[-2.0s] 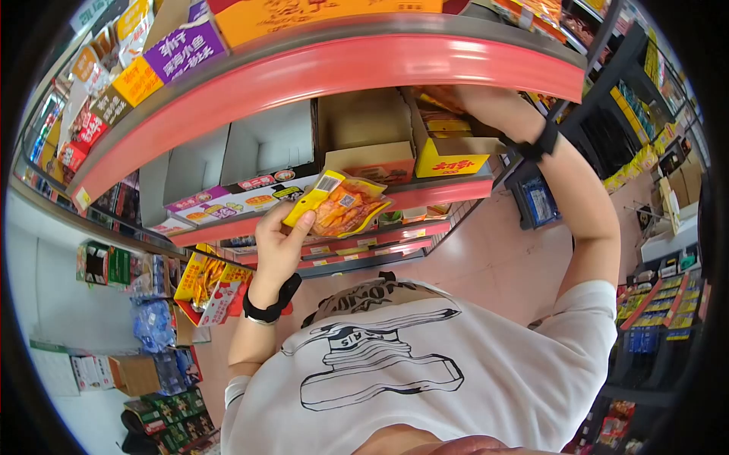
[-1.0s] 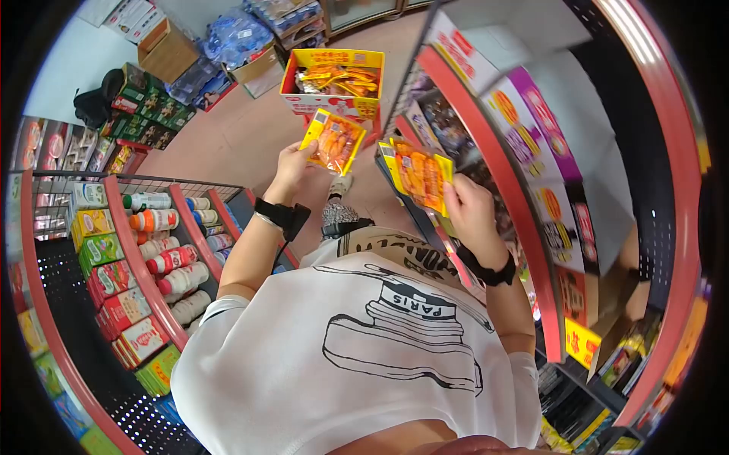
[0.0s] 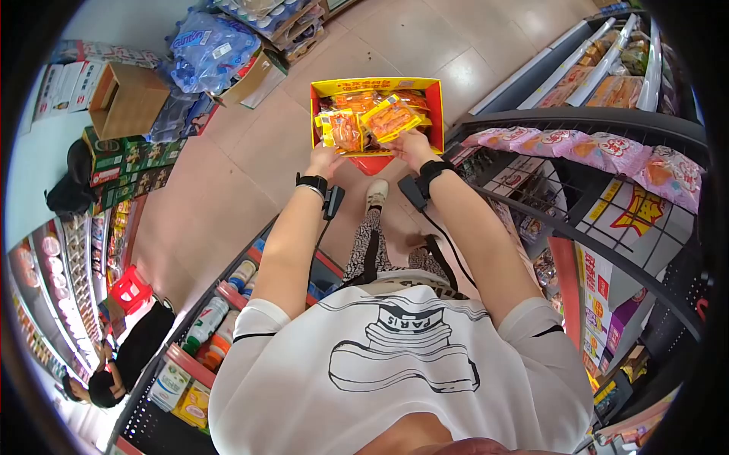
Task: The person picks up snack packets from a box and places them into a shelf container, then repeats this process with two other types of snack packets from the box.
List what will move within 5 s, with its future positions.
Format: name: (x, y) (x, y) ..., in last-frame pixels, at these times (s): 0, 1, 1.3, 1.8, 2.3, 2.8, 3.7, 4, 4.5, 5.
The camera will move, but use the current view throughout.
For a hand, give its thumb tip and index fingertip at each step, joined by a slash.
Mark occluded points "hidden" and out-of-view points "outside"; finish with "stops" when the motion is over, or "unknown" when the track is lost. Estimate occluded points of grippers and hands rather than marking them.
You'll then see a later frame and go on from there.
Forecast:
small yellow cardboard display box: (597, 379) (597, 379) (597, 379) (597, 382) (598, 386) (596, 391) (596, 395) (595, 397) (596, 399) (595, 404)
left hand: (336, 142)/(334, 139) (438, 213)/(442, 200) (502, 296)/(509, 284) (572, 400)/(582, 396) (587, 395)/(593, 392) (585, 395)/(590, 397) (592, 391)/(597, 391) stops
right hand: (400, 132)/(394, 132) (532, 308)/(532, 301) (577, 395)/(581, 388) (591, 402)/(596, 399) (586, 403)/(592, 401) (593, 372)/(614, 358) (616, 373)/(617, 368) (607, 370)/(609, 367) (606, 383)/(613, 376) (614, 393)/(620, 390)

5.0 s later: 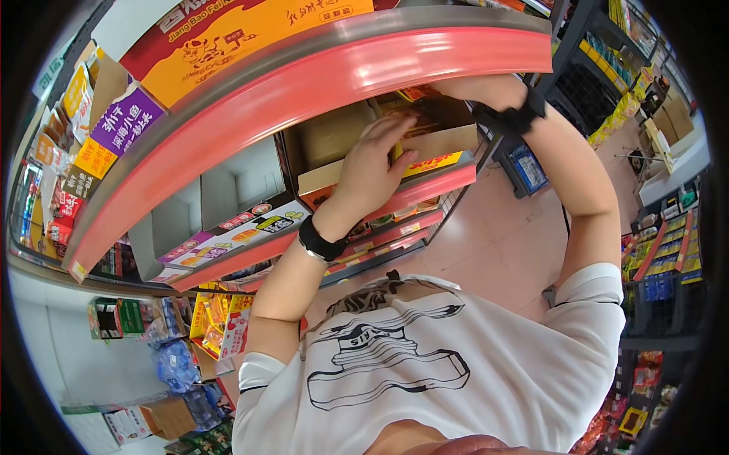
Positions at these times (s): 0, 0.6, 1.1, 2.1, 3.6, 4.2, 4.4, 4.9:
bunch of yellow-orange snack packets: (417, 93) (370, 141) (417, 184) (434, 204) (426, 189) (363, 232) (309, 277) (241, 362)
large bunch of yellow-orange snack packets: hidden hidden (406, 116) hidden (436, 89) (415, 211) (339, 286) (236, 351)
small yellow cardboard display box: (431, 134) (443, 143) (419, 129) (434, 140) (433, 131) (427, 135) stops
left hand: (410, 156)/(414, 127) (352, 135)/(338, 113) (402, 191)/(390, 182) (418, 208)/(412, 202) (411, 192)/(405, 186) (358, 234)/(347, 228) (302, 281)/(295, 279) (239, 369)/(239, 369)
right hand: (435, 71)/(420, 59) (405, 97)/(393, 94) (447, 134)/(453, 132) (426, 156)/(400, 131) (463, 70)/(451, 59) (471, 202)/(461, 178) (393, 245)/(369, 241) (256, 322)/(238, 329)

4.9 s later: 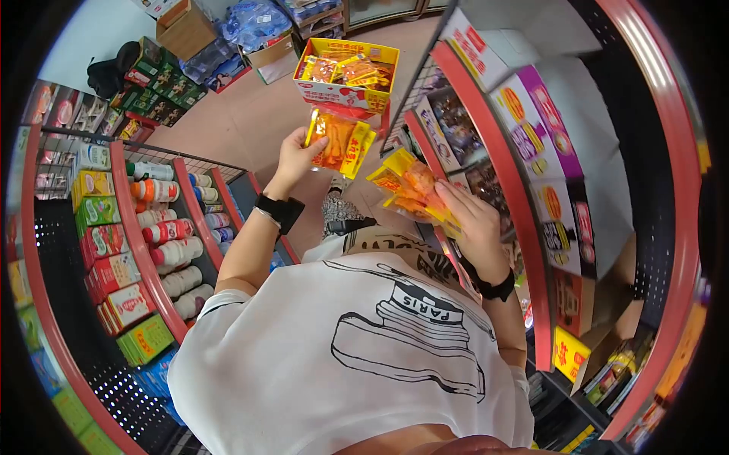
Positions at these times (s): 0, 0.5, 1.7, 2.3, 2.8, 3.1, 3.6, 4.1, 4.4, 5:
bunch of yellow-orange snack packets: (339, 142) (299, 70) (327, 59) hidden hidden hidden hidden hidden hidden hidden
large bunch of yellow-orange snack packets: (415, 189) (362, 66) (360, 58) hidden hidden hidden hidden hidden hidden hidden
yellow-orange snack packet: hidden hidden hidden hidden hidden hidden hidden (581, 372) (571, 356) (576, 354)
small yellow cardboard display box: (587, 347) (587, 347) (587, 347) (587, 347) (587, 347) (587, 347) (590, 351) (589, 356) (589, 360) (590, 365)
left hand: (326, 139)/(323, 137) (291, 68)/(291, 72) (302, 77)/(303, 78) (374, 90)/(383, 90) (448, 207)/(464, 208) (518, 314)/(530, 314) (581, 366)/(591, 362) (565, 369)/(571, 368) stops
right hand: (455, 211)/(443, 186) (375, 81)/(376, 81) (350, 84)/(349, 88) (432, 169)/(439, 167) (521, 321)/(530, 313) (563, 398)/(574, 394) (574, 386)/(584, 381) (591, 373)/(599, 368) (585, 352)/(586, 345) (590, 353)/(592, 346)

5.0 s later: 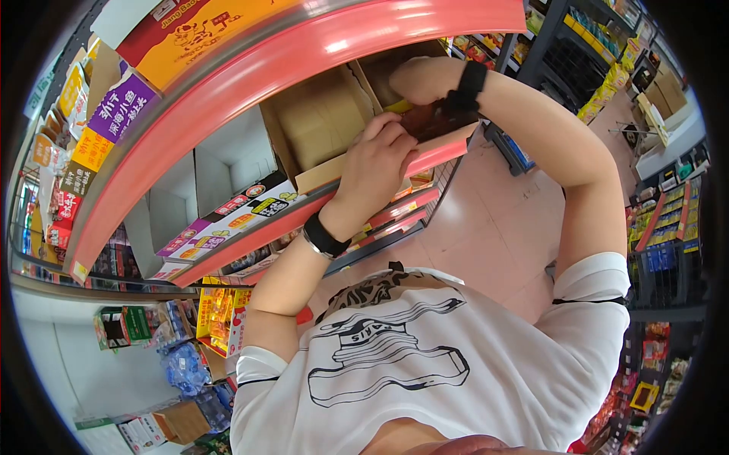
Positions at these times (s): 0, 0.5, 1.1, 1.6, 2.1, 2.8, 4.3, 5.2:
yellow-orange snack packet: (419, 117) (435, 77) (413, 151) (259, 307) (227, 329) (219, 309) hidden hidden
small yellow cardboard display box: (417, 100) (403, 109) (384, 121) (384, 121) (384, 121) hidden hidden hidden
left hand: (413, 154)/(411, 145) (403, 125)/(395, 113) (353, 167)/(357, 149) (251, 324)/(252, 317) (241, 401)/(240, 398) (240, 394)/(242, 393) (209, 332)/(205, 328) (219, 335)/(222, 338)
right hand: (416, 95)/(409, 92) (481, 65)/(482, 58) (449, 148)/(444, 141) (269, 298)/(265, 294) (227, 325)/(228, 325) (231, 319)/(235, 320) (211, 336)/(206, 324) (215, 316)/(213, 310)

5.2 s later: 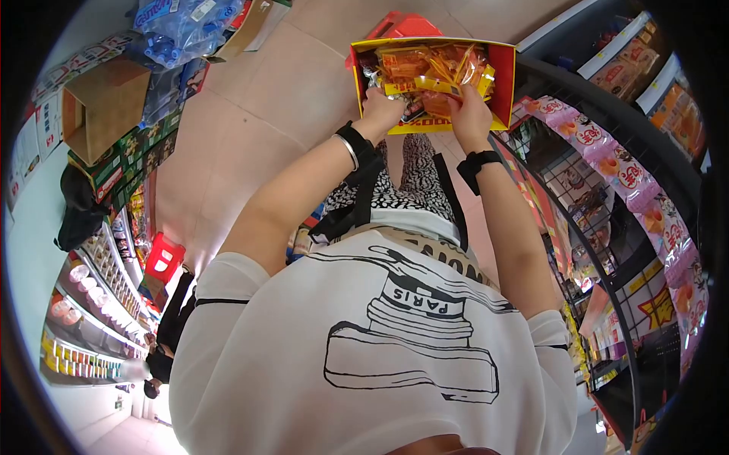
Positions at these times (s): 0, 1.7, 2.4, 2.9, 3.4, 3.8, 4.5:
purple and silver snack packets: hidden (394, 92) (410, 90) (396, 102) (397, 91) (426, 95) (420, 129)
left hand: (402, 103)/(382, 91) (389, 101)/(388, 100) (385, 91)/(387, 94) (370, 88)/(377, 90) (382, 72)/(395, 79) (422, 91)/(419, 77) (403, 88)/(415, 90)
right hand: (452, 100)/(462, 93) (423, 102)/(429, 106) (439, 106)/(440, 103) (433, 114)/(429, 98) (424, 125)/(412, 105) (436, 101)/(447, 80) (429, 131)/(427, 114)

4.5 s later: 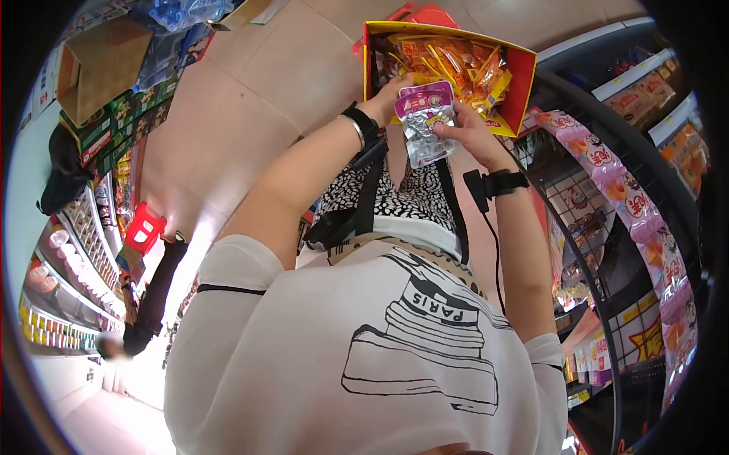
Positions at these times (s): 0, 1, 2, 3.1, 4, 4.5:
purple and silver snack packets: (427, 122) (458, 97) (459, 102) (480, 111) (467, 107) (556, 170)
left hand: (414, 77)/(425, 80) (399, 83)/(404, 80) (420, 123)/(413, 122) (397, 76)/(395, 78) (409, 83)/(423, 82) (532, 139)/(553, 101)
right hand: (437, 125)/(436, 106) (461, 102)/(466, 88) (470, 104)/(452, 90) (491, 121)/(480, 107) (499, 132)/(498, 102) (558, 209)/(589, 175)

